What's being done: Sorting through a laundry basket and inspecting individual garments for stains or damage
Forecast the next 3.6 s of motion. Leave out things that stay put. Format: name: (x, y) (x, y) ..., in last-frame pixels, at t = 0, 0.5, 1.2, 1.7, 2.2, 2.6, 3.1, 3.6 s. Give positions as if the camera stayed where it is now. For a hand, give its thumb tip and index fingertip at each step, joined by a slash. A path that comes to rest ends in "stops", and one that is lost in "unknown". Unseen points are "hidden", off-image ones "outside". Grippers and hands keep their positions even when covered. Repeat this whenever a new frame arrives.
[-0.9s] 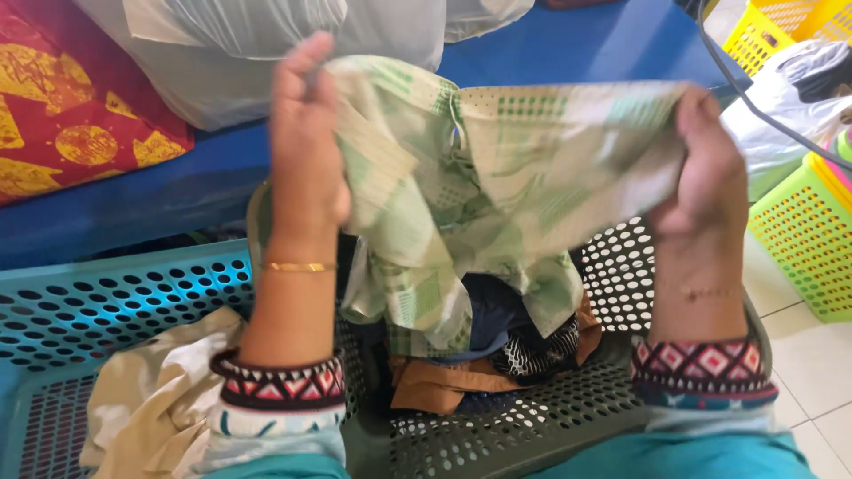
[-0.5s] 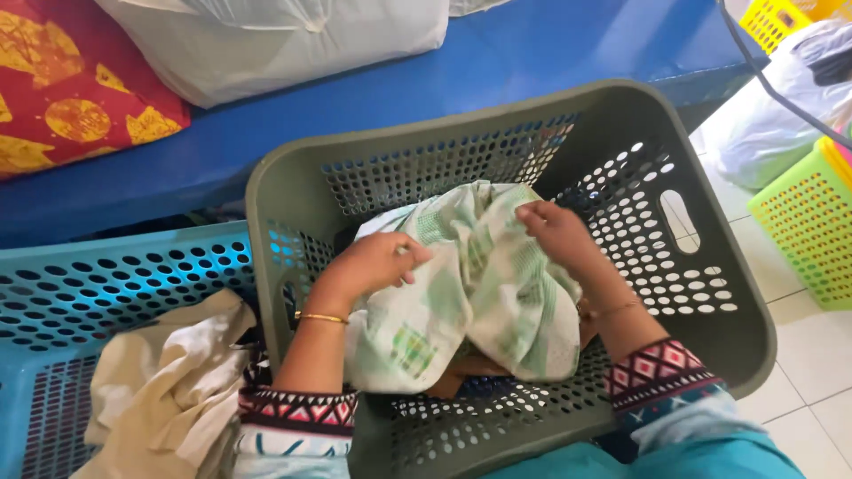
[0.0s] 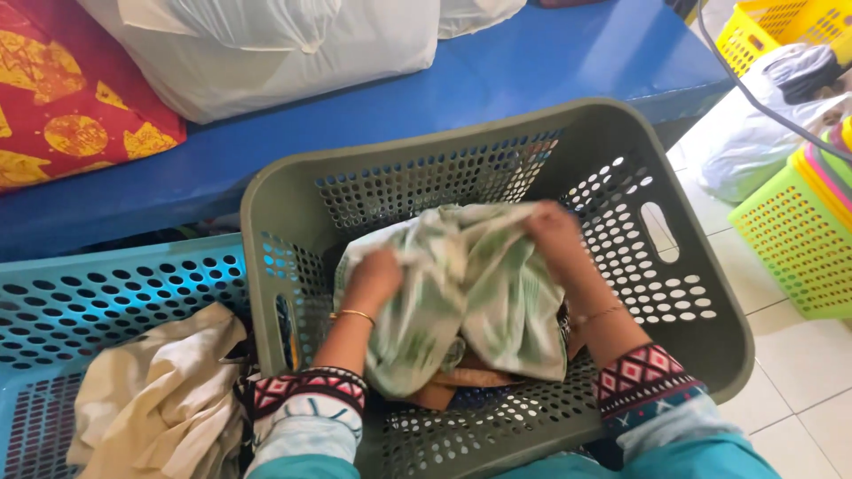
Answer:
green and white patterned garment: (459, 286) (460, 254) (458, 271) (463, 272) (489, 248) (467, 258) (410, 210) outside
left hand: (393, 264)/(394, 259) (360, 270)/(372, 263) (422, 294)/(405, 257) (476, 320)/(470, 305) (409, 232)/(412, 231) (468, 309)/(442, 231) (391, 205)/(395, 184) outside
right hand: (523, 221)/(522, 219) (545, 239)/(543, 232) (509, 227)/(501, 221) (477, 264)/(482, 257) (617, 189)/(598, 172) (506, 211)/(491, 193) (413, 289)/(427, 182) (122, 234)/(111, 171)

